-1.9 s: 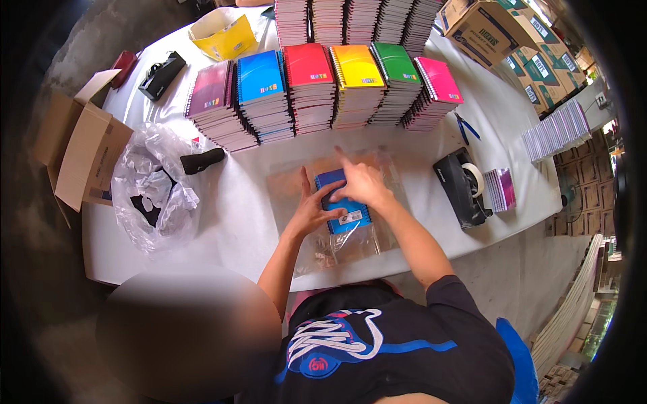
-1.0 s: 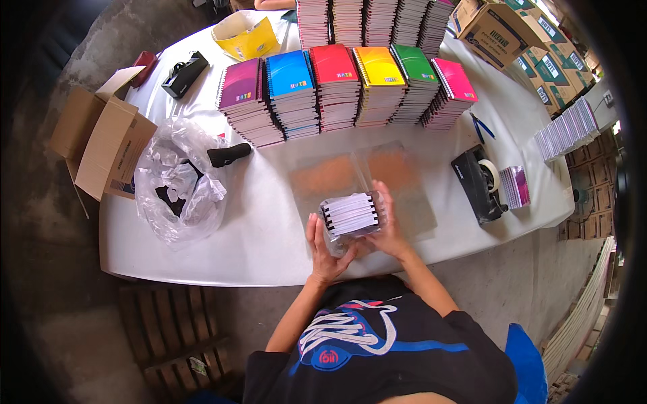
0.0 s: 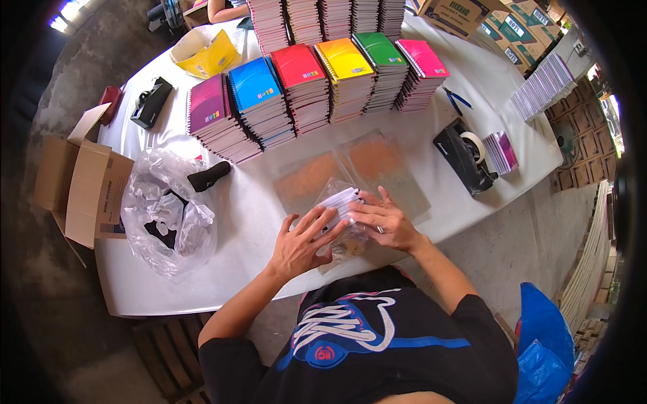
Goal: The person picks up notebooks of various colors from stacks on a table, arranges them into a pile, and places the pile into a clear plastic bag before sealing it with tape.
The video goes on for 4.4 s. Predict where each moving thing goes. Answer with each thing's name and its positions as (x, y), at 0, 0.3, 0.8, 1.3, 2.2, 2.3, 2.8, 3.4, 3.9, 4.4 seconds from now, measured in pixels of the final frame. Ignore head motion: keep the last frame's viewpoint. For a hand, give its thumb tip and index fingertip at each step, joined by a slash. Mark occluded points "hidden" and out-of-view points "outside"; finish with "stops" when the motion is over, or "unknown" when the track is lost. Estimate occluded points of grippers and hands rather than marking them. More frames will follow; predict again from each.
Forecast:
left hand: (326, 250)/(347, 222) (325, 253)/(344, 228) (309, 192)/(307, 162) (324, 256)/(333, 211) (318, 259)/(338, 214) (320, 261)/(344, 218) (322, 262)/(349, 217) (335, 221)/(316, 194) (335, 205)/(322, 198) (328, 204)/(329, 193)
right hand: (363, 229)/(351, 218) (357, 227)/(347, 219) (352, 226)/(343, 219) (474, 161)/(473, 155) (499, 174)/(498, 170) (479, 168)/(475, 154) (336, 210)/(312, 162) (357, 223)/(349, 213) (340, 207)/(337, 167) (339, 203)/(336, 194)

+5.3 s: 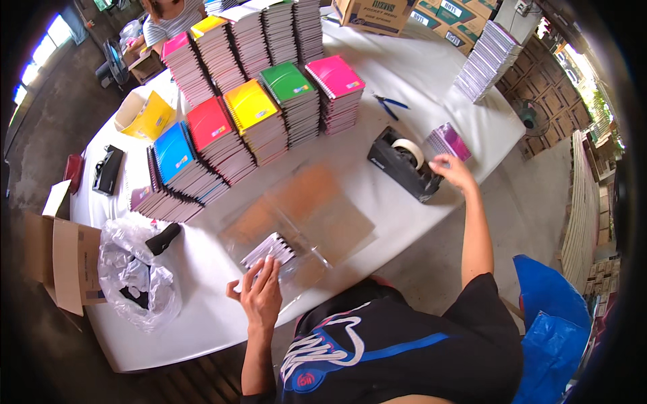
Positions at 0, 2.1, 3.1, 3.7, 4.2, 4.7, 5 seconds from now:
notebook bundle in clear plastic wrap: (270, 256) (285, 249) (269, 265) (268, 263) (266, 259) stops
left hand: (272, 274)/(277, 263) (292, 267)/(258, 222) (287, 304)/(255, 286) (275, 299)/(266, 269) (267, 302)/(266, 264) (262, 298)/(273, 260) (257, 302)/(268, 263)
right hand: (428, 165)/(430, 162) (291, 300)/(284, 287) (312, 274)/(292, 247) (311, 269)/(274, 271) (254, 242)/(245, 242) (415, 154)/(416, 150) (428, 172)/(430, 179)

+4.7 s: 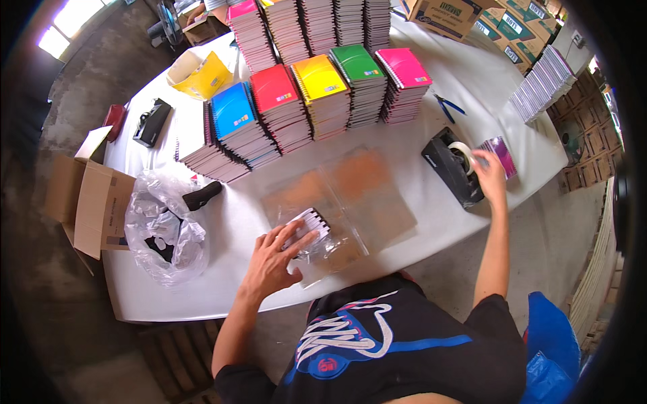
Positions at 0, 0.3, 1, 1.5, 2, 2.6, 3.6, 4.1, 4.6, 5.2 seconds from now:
left hand: (294, 271)/(315, 235) (288, 274)/(309, 237) (285, 278)/(315, 236) (301, 279)/(322, 236) (316, 264)/(294, 234) (302, 224)/(292, 220) (304, 228)/(288, 210) (309, 249)/(306, 232) (302, 251)/(304, 239) (300, 254)/(303, 242)
right hand: (466, 158)/(468, 154) (473, 179)/(474, 186) (471, 172)/(468, 160) (333, 220)/(301, 182) (318, 241)/(312, 241) (306, 245)/(300, 189) (313, 219)/(306, 217) (338, 252)/(322, 252) (476, 173)/(477, 184) (491, 208)/(491, 210)

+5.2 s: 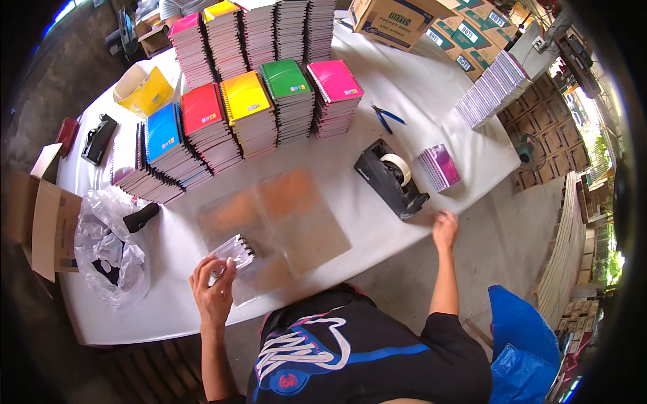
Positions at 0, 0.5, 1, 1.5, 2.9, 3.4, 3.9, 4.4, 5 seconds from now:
notebook bundle in clear plastic wrap: (233, 257) (242, 254) (258, 251) (269, 244) (440, 160) stops
pile of assorted spiral notebooks: hidden hidden hidden hidden hidden hidden (169, 125) (162, 183) (188, 215)
left hand: (232, 274)/(232, 263) (241, 271)/(204, 248) (242, 278)/(237, 255) (273, 279)/(298, 268) unknown
right hand: (435, 218)/(435, 220) (252, 258)/(250, 275) (251, 264)/(260, 279) (309, 244)/(289, 245) (343, 129)/(332, 110) (178, 166)/(152, 123) (179, 143)/(170, 126) (182, 206)/(151, 181) (224, 113)/(213, 105)

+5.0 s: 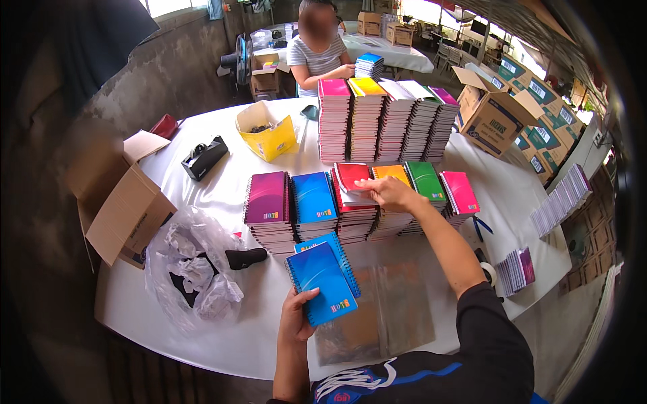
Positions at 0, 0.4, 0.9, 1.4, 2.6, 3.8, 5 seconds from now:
pile of assorted spiral notebooks: (322, 281) (350, 266) (336, 286) (314, 309) (327, 299) (360, 287) (367, 298)
yellow spiral notebook: (390, 177) (390, 177) (384, 256) (364, 271) (395, 188) (363, 285) hidden
left hand: (315, 289)/(318, 273) (325, 266)/(352, 255) (335, 295)/(335, 282) (314, 320)/(312, 304) (329, 310)/(327, 295) (358, 300)/(365, 283) (357, 312)/(367, 294)
right hand: (369, 196)/(359, 184) (372, 281)/(368, 257) (398, 259)/(380, 246) (377, 281)/(357, 273) (407, 217)/(398, 194) (406, 290)/(392, 256) (439, 257)/(427, 212)

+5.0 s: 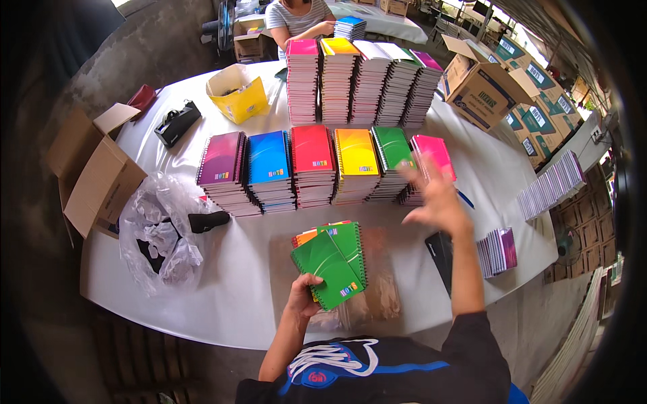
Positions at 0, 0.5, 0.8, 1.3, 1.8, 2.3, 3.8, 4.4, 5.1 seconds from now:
pile of assorted spiral notebooks: (331, 264) (323, 261) (296, 272) (266, 300) (271, 300) (337, 289) (345, 285) (340, 290) (347, 283)
pink spiral notebook: (434, 156) (445, 159) (316, 220) (240, 315) hidden hidden hidden hidden hidden
left hand: (317, 278)/(332, 260) (310, 275)/(322, 258) (274, 277)/(294, 261) (253, 308)/(267, 288) (251, 302)/(276, 285) (317, 308)/(311, 265) (350, 305)/(331, 267) (348, 304)/(331, 262) (346, 303)/(330, 272)
right hand: (413, 228)/(401, 175) (455, 168)/(452, 149) (366, 225)/(360, 215) (232, 183)/(215, 162) (303, 337)/(265, 333) (338, 315)/(350, 261) (346, 300)/(350, 271) (335, 321)/(338, 265) (349, 302)/(351, 273)

